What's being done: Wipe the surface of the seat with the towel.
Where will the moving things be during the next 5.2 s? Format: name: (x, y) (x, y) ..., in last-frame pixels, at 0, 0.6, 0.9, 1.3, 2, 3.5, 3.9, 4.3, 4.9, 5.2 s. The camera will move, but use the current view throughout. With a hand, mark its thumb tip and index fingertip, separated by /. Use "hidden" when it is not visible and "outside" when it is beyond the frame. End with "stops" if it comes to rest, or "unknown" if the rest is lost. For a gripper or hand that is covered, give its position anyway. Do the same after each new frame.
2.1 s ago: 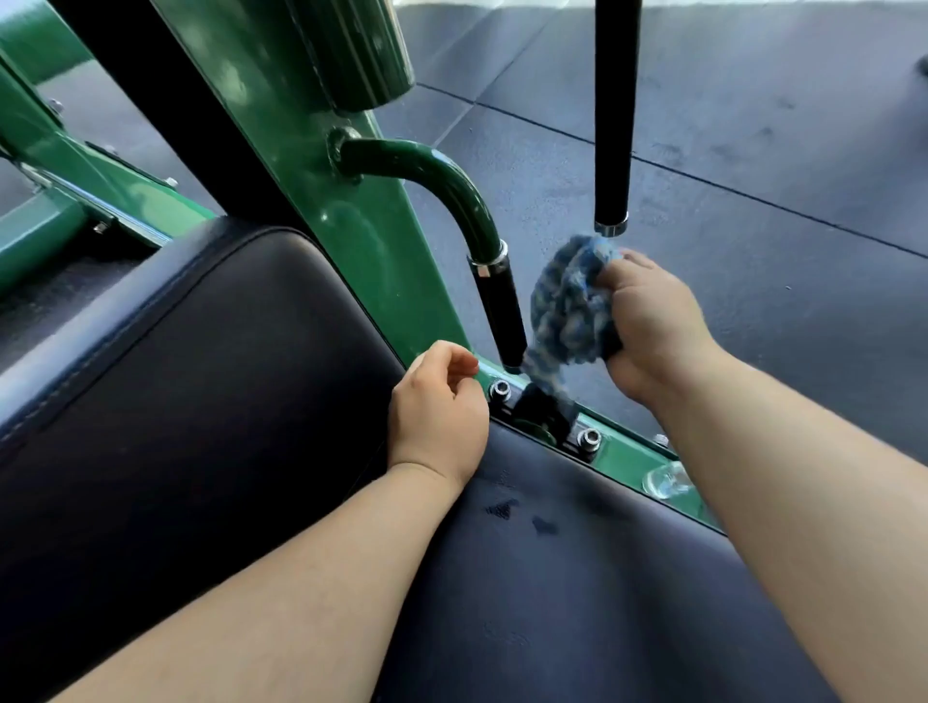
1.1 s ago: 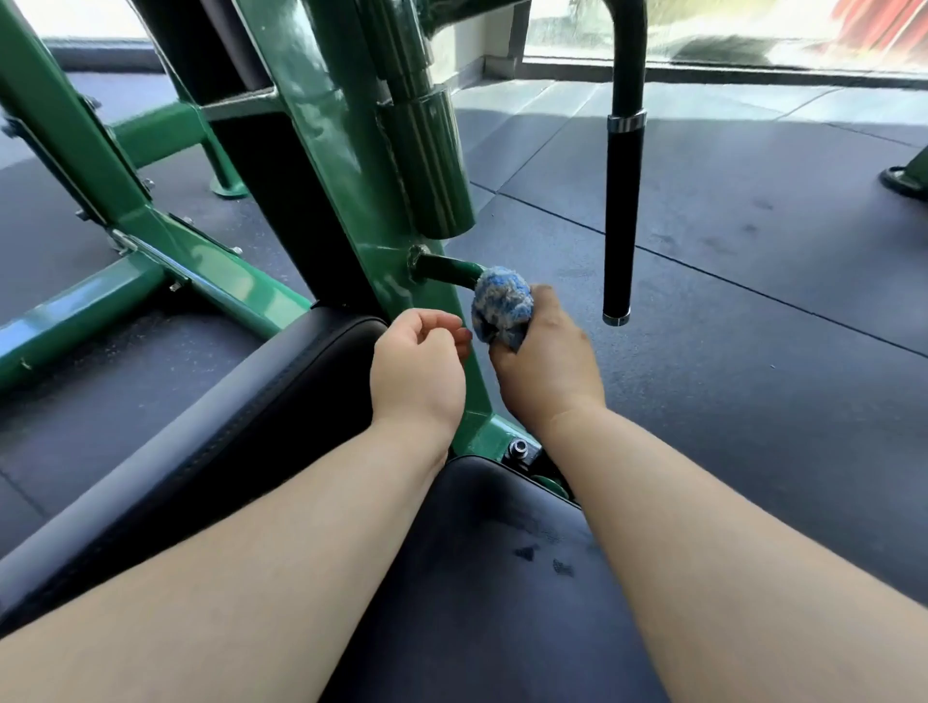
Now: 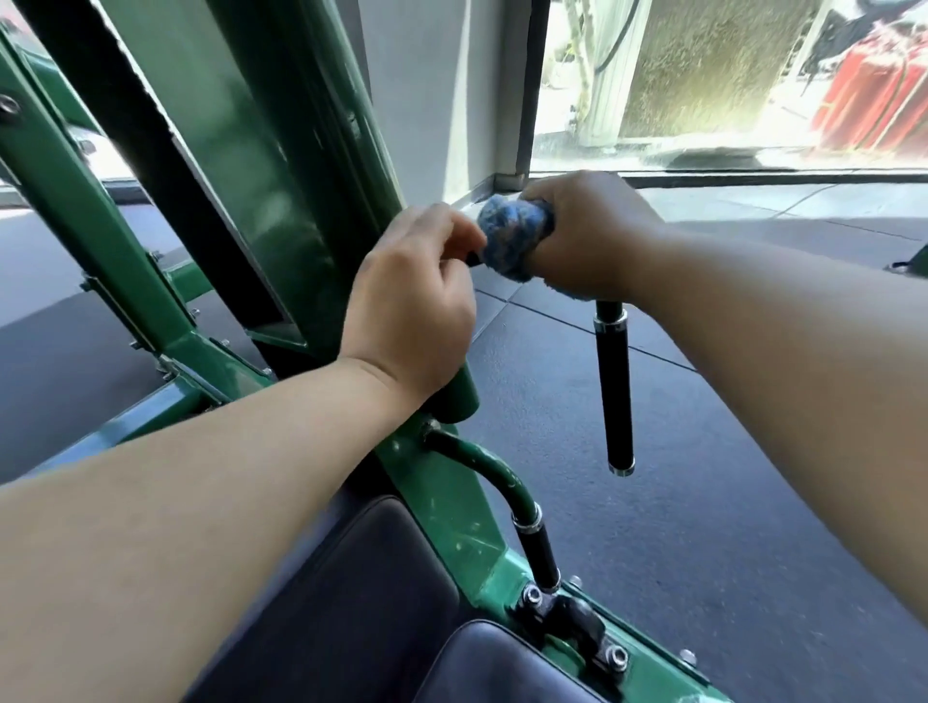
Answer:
blue and white striped towel: (510, 235) (624, 363) (626, 315) (623, 408) (627, 439) (606, 372) (620, 421) (629, 443) (577, 343) (596, 380)
left hand: (446, 261)/(483, 237) (602, 264)/(612, 237) (562, 353)/(568, 305) (589, 390)/(610, 342) (590, 419)/(608, 347) (597, 338)/(612, 352) (581, 387)/(612, 394) (597, 424)/(615, 425) (568, 310)/(589, 314) (581, 348)/(623, 367)
right hand: (535, 250)/(535, 247) (614, 412)/(615, 395) (618, 335)/(611, 323) (621, 427)/(606, 411) (636, 470)/(630, 463) (644, 308)/(626, 280) (595, 301)/(582, 297) (600, 304)/(583, 300) stops

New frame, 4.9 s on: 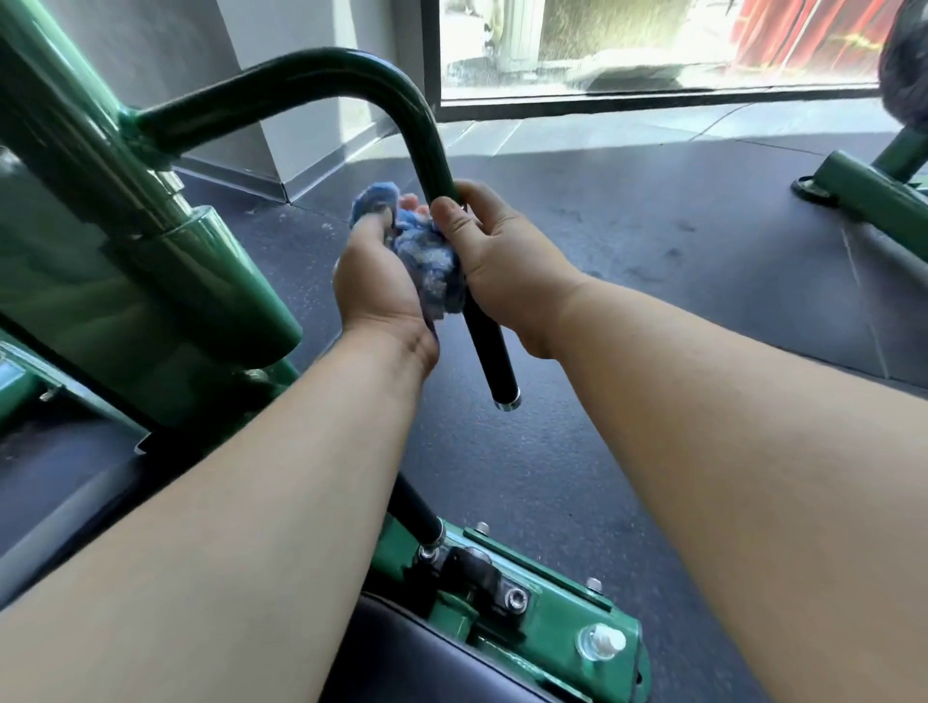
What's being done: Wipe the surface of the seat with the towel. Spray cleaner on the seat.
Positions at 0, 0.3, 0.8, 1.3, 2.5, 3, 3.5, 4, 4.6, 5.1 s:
blue and white striped towel: (418, 254) (454, 302) (448, 307) (478, 348) (514, 457) (689, 635) (615, 675) outside outside hidden
small clear spray bottle: (600, 641) (600, 641) (600, 641) (600, 641) (600, 641) (600, 641) (599, 605) (512, 668) outside hidden
left hand: (402, 212)/(423, 213) (436, 265)/(480, 281) (427, 266)/(461, 288) (452, 300)/(495, 300) (485, 515)/(486, 503) (523, 548)/(527, 531) (529, 555)/(530, 531) outside/(500, 677) outside unknown
right hand: (431, 201)/(417, 199) (437, 200)/(420, 197) (439, 199)/(422, 194) (443, 194)/(429, 191) (540, 492)/(522, 465) (693, 606)/(699, 593) (595, 600)/(600, 615) outside/(501, 684) outside unknown

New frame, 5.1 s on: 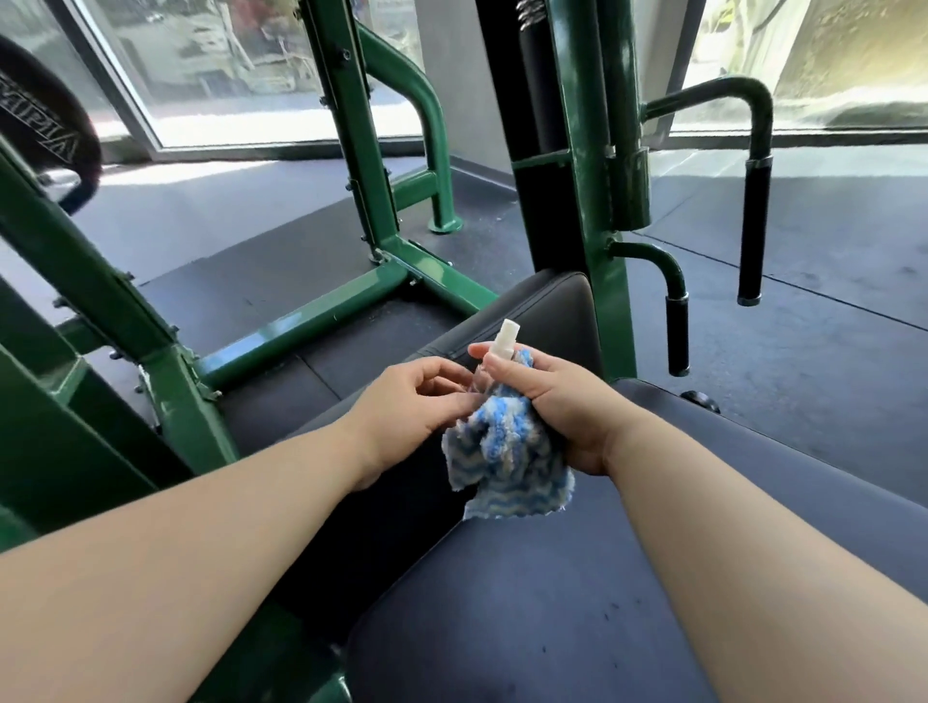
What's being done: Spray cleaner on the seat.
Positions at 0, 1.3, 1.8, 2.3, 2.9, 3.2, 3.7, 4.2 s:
blue and white striped towel: (508, 446) (553, 363) (501, 400) (423, 426) (275, 444) (246, 457) (225, 458) (272, 421)
small clear spray bottle: (497, 355) (549, 287) (518, 314) (556, 319) (461, 386) (385, 428) (338, 460) (502, 423)
left hand: (475, 395)/(477, 388) (438, 365)/(437, 340) (455, 382)/(459, 356) (396, 393)/(417, 359) (237, 411)/(224, 388) (204, 418)/(212, 379) (191, 422)/(211, 393) (263, 432)/(279, 411)
right hand: (481, 361)/(465, 358) (543, 304)/(541, 268) (482, 333)/(502, 307) (545, 335)/(543, 280) (466, 402)/(438, 350) (392, 436)/(355, 386) (358, 468)/(303, 429) (515, 442)/(492, 393)

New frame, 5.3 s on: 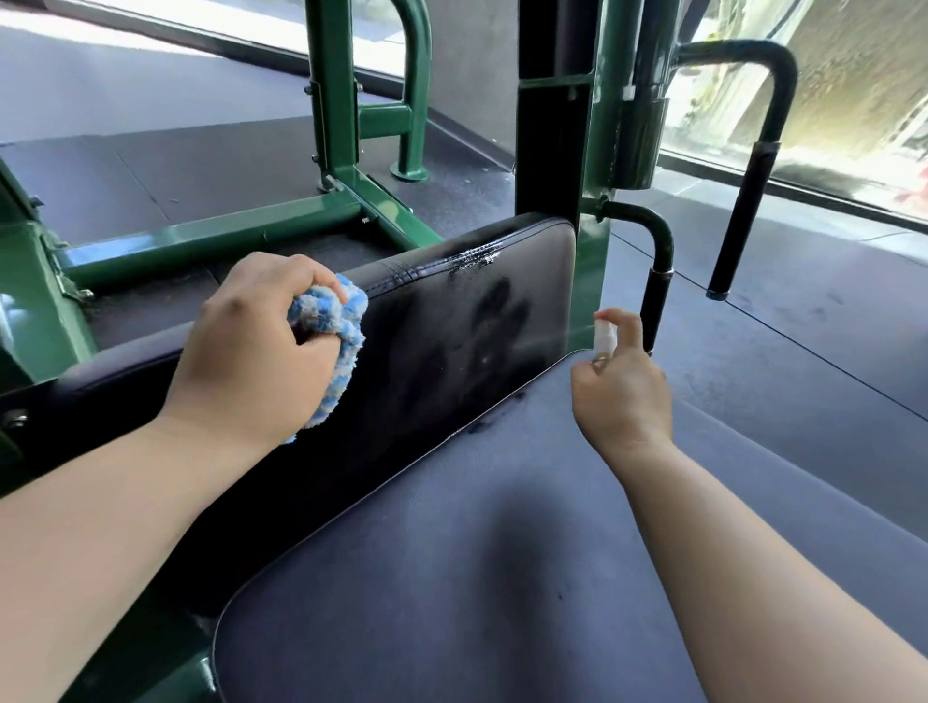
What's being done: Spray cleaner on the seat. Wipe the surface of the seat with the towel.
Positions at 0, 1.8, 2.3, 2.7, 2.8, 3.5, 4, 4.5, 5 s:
blue and white striped towel: (331, 336) hidden outside outside outside (268, 473) (271, 300) (309, 320) (279, 360)
small clear spray bottle: (605, 345) hidden outside outside outside outside hidden hidden hidden

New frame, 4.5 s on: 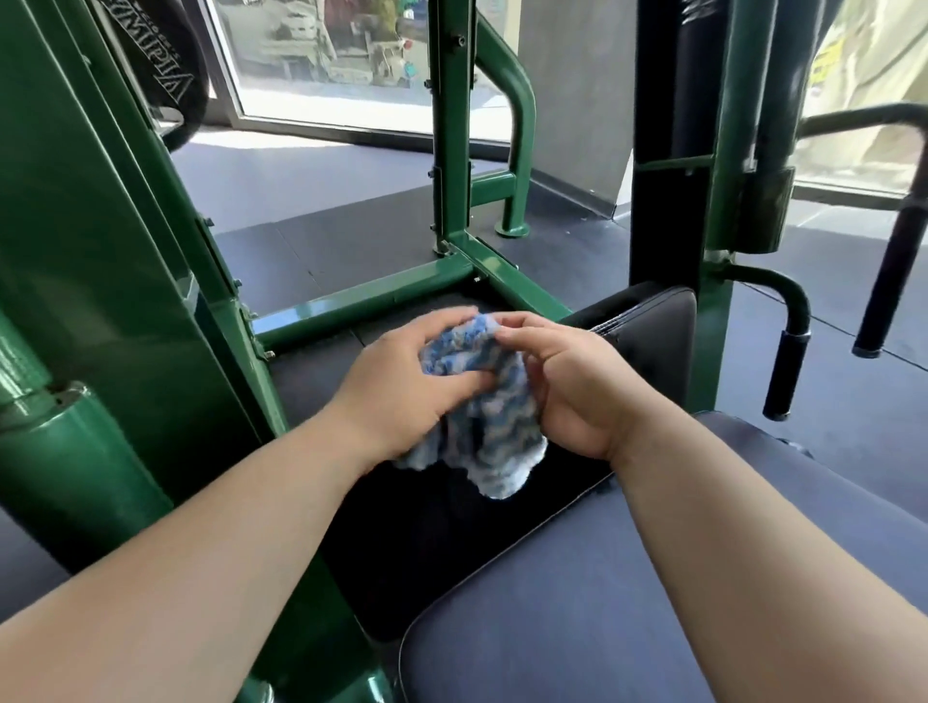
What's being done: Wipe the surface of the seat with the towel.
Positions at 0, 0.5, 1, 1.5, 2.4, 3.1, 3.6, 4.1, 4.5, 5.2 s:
blue and white striped towel: (486, 406) (446, 429) (435, 435) (530, 397) (581, 389) (614, 355) (642, 340) (582, 344) (575, 345) (477, 396)
left hand: (454, 363)/(461, 317) (421, 373)/(415, 382) (378, 393)/(380, 391) (520, 339)/(517, 351) (590, 318)/(580, 318) (617, 309)/(607, 316) (644, 274)/(638, 274) (598, 293)/(581, 312) (591, 298)/(561, 317) (464, 334)/(444, 363)
right hand: (499, 336)/(487, 327) (517, 336)/(501, 338) (519, 335)/(502, 336) (615, 329)/(602, 301) (685, 291)/(698, 275) (682, 309)/(698, 282) (675, 316)/(695, 280) (673, 299)/(699, 283) (655, 320)/(674, 306) (569, 357)/(569, 320)

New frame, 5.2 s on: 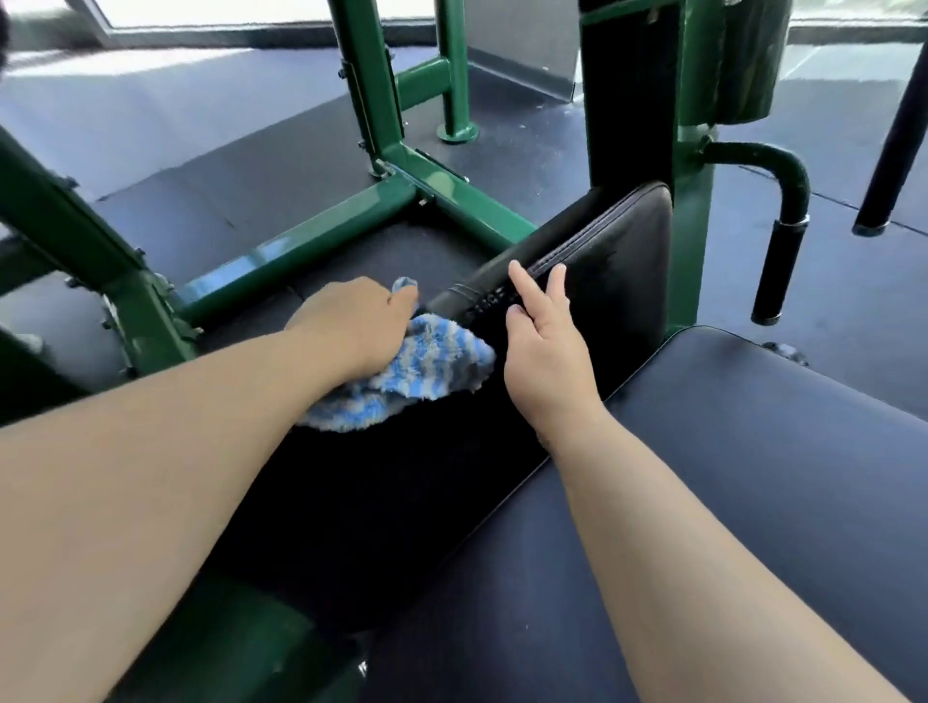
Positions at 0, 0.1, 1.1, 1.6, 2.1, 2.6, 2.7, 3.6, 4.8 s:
blue and white striped towel: (413, 367) (339, 422) (298, 453) (329, 449) (297, 469) (313, 506) (438, 367) (319, 547) (323, 583)
left hand: (382, 293)/(365, 333) (308, 334)/(308, 348) (233, 409)/(249, 389) (272, 394)/(274, 387) (294, 389)/(313, 340) (205, 437)/(285, 399) (207, 437)/(284, 412) (239, 427)/(313, 397) (223, 431)/(309, 396)
right hand: (516, 304)/(513, 253) (509, 305)/(507, 253) (417, 379)/(390, 391) (420, 386)/(397, 397) (295, 436)/(298, 444) (346, 517)/(344, 476) (407, 437)/(410, 405) (337, 611)/(311, 581) (335, 619)/(331, 613)

